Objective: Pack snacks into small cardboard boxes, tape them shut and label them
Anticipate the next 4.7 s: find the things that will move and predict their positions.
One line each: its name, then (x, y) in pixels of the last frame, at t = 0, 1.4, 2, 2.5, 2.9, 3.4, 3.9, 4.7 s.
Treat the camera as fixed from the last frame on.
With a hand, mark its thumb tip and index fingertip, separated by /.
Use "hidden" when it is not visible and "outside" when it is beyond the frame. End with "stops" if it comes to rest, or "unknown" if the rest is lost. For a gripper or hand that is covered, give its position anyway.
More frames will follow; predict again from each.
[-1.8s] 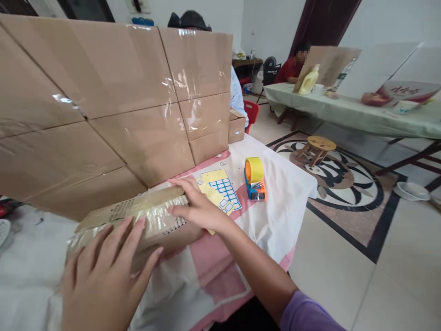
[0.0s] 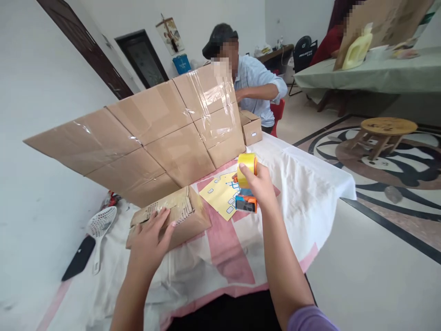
small cardboard box with old tape and print: (171, 221) (158, 222) stops
tape dispenser with yellow roll: (247, 182) (226, 194) (224, 198) (229, 194) (233, 190) (251, 212) (288, 211) (265, 202)
left hand: (170, 221)/(169, 210) (225, 228)/(223, 245) (225, 237)/(219, 258) (228, 240)/(228, 235) (227, 239)/(225, 237) (239, 220)/(215, 171) unknown
right hand: (240, 162)/(240, 171) (233, 164)/(236, 183) (228, 166)/(231, 185) unknown

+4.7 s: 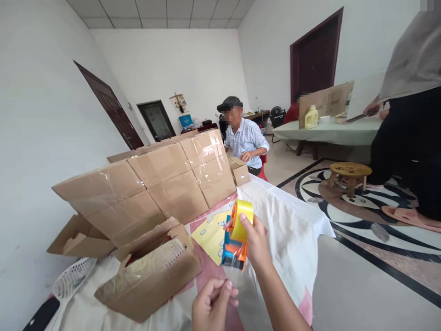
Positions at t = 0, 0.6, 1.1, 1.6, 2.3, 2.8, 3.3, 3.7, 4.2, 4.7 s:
small cardboard box with old tape and print: (152, 271) (152, 271) (152, 271) (152, 271) (152, 271) (152, 271) (151, 274) (160, 269) (163, 267) (164, 265)
tape dispenser with yellow roll: (238, 234) (224, 239) hidden hidden (246, 221) stops
left hand: (230, 277)/(231, 289) (218, 283)/(219, 290) (121, 314)/(125, 313) outside/(102, 318) outside (110, 289)/(110, 277) (135, 265)/(148, 255) (135, 267)/(147, 253) (139, 276)/(149, 271) (139, 276)/(147, 273)
right hand: (239, 214)/(235, 219) (234, 211)/(227, 229) unknown

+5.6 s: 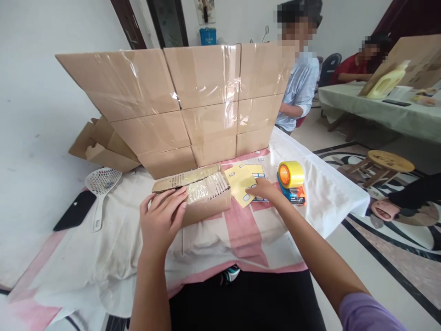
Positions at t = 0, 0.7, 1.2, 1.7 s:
yellow label sheet, nearly empty: (241, 186) (251, 202) (248, 200) (255, 205)
left hand: (183, 203)/(189, 195) (184, 202)/(189, 193) (184, 202)/(189, 194) (174, 202)/(178, 196)
right hand: (248, 192)/(250, 186) (257, 204)/(260, 190) (266, 199)/(262, 200) (231, 183)/(230, 185)

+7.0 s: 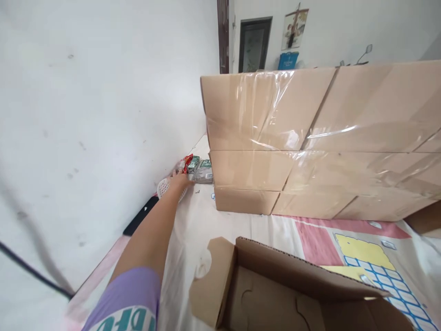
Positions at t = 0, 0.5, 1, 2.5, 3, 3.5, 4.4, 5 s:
red snack packet: (185, 165) (214, 196) (334, 319) hidden hidden hidden hidden hidden

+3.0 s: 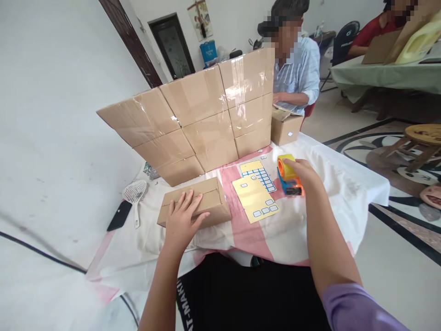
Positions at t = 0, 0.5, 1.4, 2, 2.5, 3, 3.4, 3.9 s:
tape dispenser with yellow roll: (283, 176) (276, 177) (248, 187) (256, 190) (291, 180) (288, 178) stops
left hand: (206, 212)/(201, 196) (215, 209)/(208, 192) (246, 212)/(249, 211) (254, 233)/(254, 239) (218, 229)/(217, 229) (215, 227)/(215, 226) (208, 234)/(209, 232) (189, 226)/(183, 219)

